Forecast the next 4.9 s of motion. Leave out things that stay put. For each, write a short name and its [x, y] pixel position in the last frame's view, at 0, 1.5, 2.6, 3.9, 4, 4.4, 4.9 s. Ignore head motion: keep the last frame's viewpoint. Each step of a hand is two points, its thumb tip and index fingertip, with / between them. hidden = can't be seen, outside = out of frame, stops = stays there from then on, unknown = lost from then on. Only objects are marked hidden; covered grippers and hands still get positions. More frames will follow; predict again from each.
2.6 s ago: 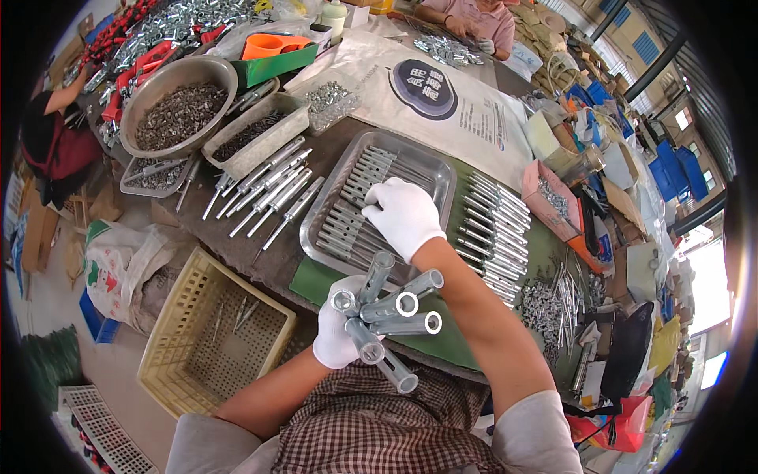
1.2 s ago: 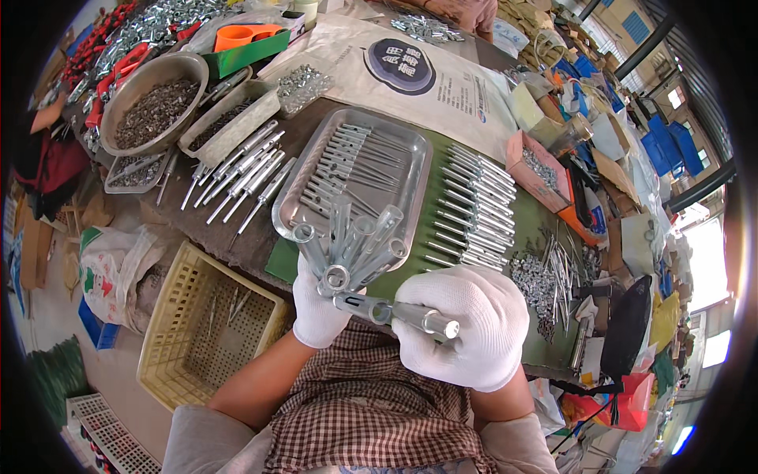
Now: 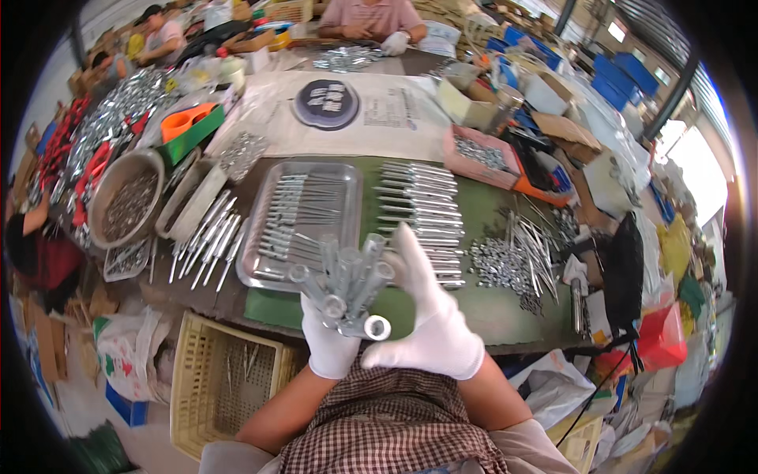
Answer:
bunch of silver metal tubes: [343, 288] [441, 183] [423, 179] hidden hidden hidden hidden
metal plunger pin with cylindrical head: hidden hidden [495, 244] [503, 287] [510, 294] [511, 295] hidden
left hand: [352, 306]/[331, 279] [432, 188]/[443, 168] [417, 197]/[422, 155] [497, 295]/[495, 288] [506, 304]/[500, 303] [506, 306]/[502, 305] unknown
right hand: [363, 357]/[406, 232] [460, 170]/[456, 163] [489, 229]/[495, 215] [539, 261]/[539, 262] [552, 264]/[553, 265] [543, 253]/[542, 251] [544, 268]/[546, 266]

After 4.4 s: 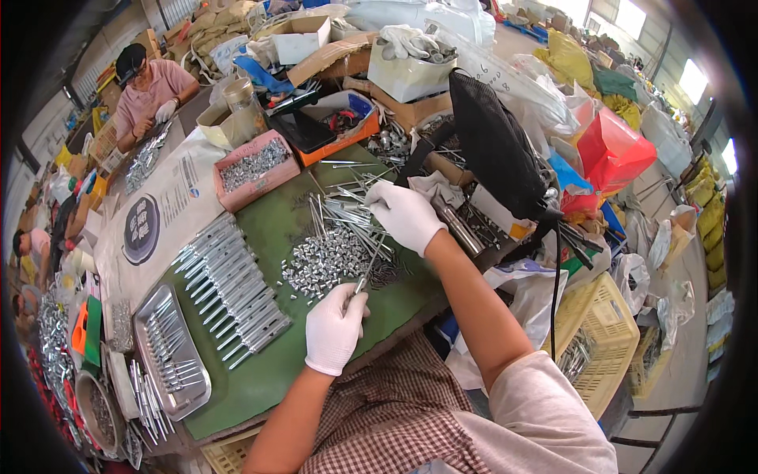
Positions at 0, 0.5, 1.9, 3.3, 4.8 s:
metal plunger pin with cylindrical head: [364, 280] hidden [361, 277] [362, 270] [376, 269]
right hand: [381, 201]/[379, 199] [394, 215]/[394, 212] [383, 279]/[380, 268] [391, 272]/[389, 262] [396, 275]/[389, 268]

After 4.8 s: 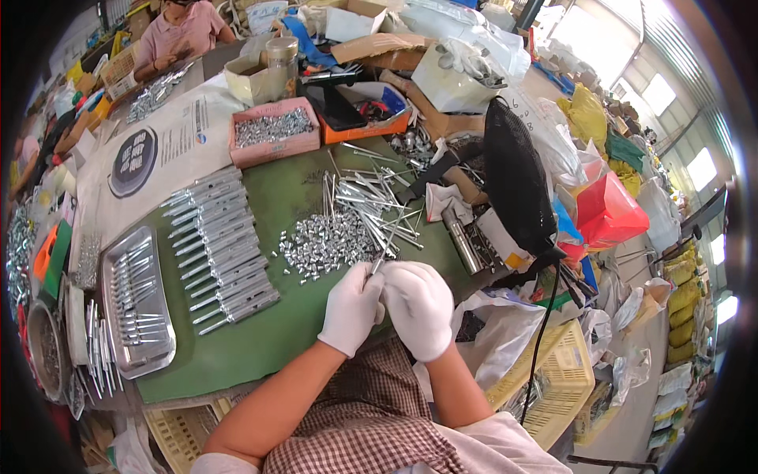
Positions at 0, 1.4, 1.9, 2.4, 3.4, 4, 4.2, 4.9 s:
metal plunger pin with cylindrical head: [378, 263] [629, 221] hidden hidden hidden hidden hidden hidden
thin metal rod: hidden hidden hidden [411, 216] [409, 280] [411, 280] [407, 278] hidden
metal plunger pin with cylindrical head: hidden hidden hidden hidden [375, 263] [382, 266] [386, 265] [413, 222]
left hand: [380, 275]/[385, 281] [375, 298]/[375, 300] [377, 263]/[378, 257] [353, 200]/[351, 194] [367, 268]/[379, 267] [368, 267]/[389, 265] [372, 267]/[392, 268] [377, 277]/[377, 258]
right hand: [402, 274]/[399, 265] [626, 248]/[633, 245] [500, 333]/[497, 333] [420, 231]/[423, 229] [432, 298]/[433, 289] [429, 295]/[430, 286] [422, 292]/[422, 283] [406, 229]/[420, 224]

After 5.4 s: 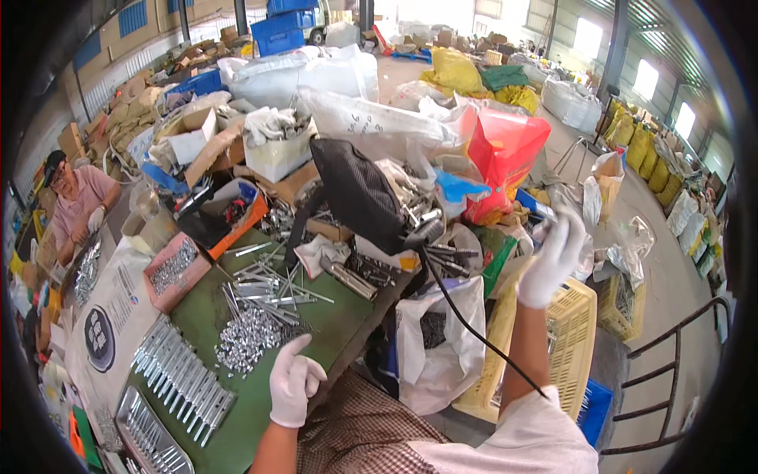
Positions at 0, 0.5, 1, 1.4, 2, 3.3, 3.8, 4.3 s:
bunch of silver metal tubes: hidden hidden hidden hidden hidden [529, 353] [562, 336] [555, 356]
left hand: [297, 358]/[302, 341] [324, 360]/[328, 344] [317, 462]/[310, 454] outside outside/[281, 472] [309, 469]/[308, 459] [307, 456]/[309, 447] [341, 448]/[347, 440]
right hand: [543, 219]/[540, 210] [464, 259]/[463, 255] [391, 422]/[395, 411] [417, 405]/[419, 399] [510, 321]/[512, 319] [510, 371]/[525, 363] [553, 341]/[551, 344] [568, 331]/[562, 332]

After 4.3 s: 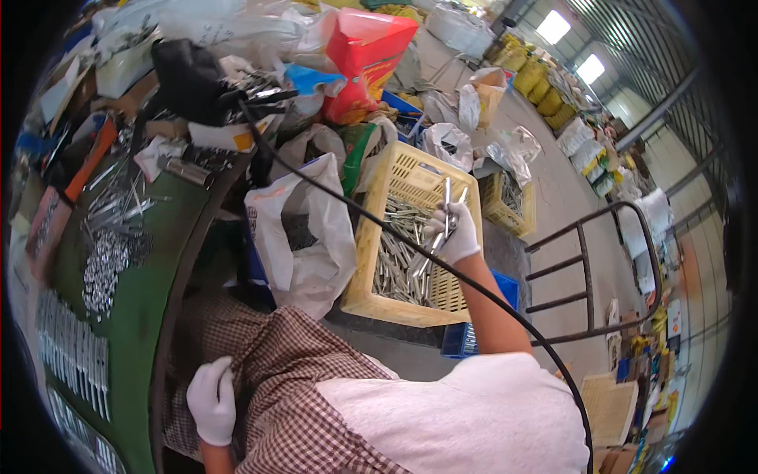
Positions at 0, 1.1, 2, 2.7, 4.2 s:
bunch of silver metal tubes: [439, 235] [167, 403] [186, 410] [201, 407] [223, 403]
left hand: [227, 374]/[227, 362] [129, 435]/[133, 408] [175, 409]/[174, 386] [192, 403]/[175, 368] [212, 406]/[195, 377]
right hand: [449, 206]/[442, 208] [174, 314]/[168, 322] [191, 395]/[175, 385] [402, 218]/[403, 217] [411, 212]/[408, 208]

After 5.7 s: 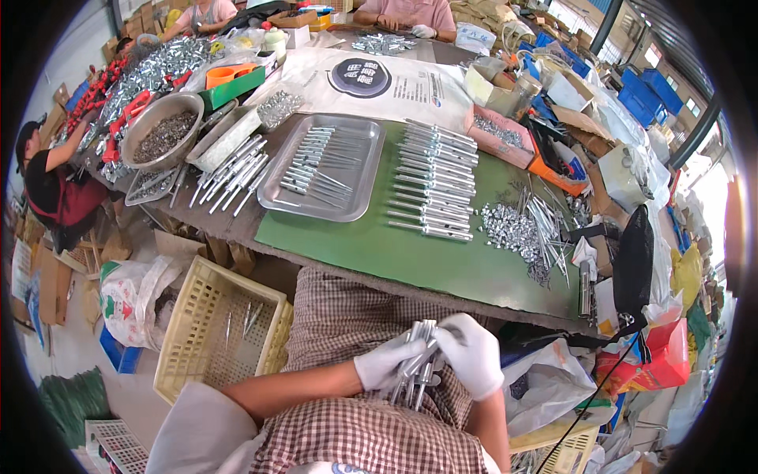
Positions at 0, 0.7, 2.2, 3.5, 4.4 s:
bunch of silver metal tubes: [417, 361] [427, 258] [281, 261] [320, 274] [323, 277]
metal plunger pins with cylindrical heads: hidden hidden [303, 197] [337, 153] [330, 162]
left hand: [426, 343]/[442, 337] [429, 267]/[425, 227] [273, 249]/[287, 245] [311, 266]/[310, 259] [321, 270]/[316, 260]
right hand: [443, 335]/[447, 332] [392, 270]/[406, 233] [313, 207]/[307, 200] [326, 178]/[314, 145] [322, 177]/[305, 153]

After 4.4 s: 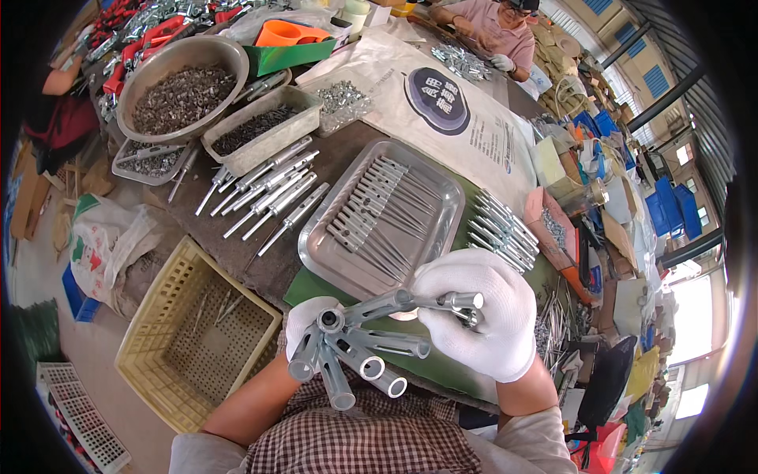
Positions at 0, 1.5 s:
metal plunger pins with cylindrical heads: [450, 303] [338, 240]
left hand: [346, 335]/[341, 318] [322, 311]/[328, 319]
right hand: [425, 306]/[425, 282] [343, 257]/[351, 245]

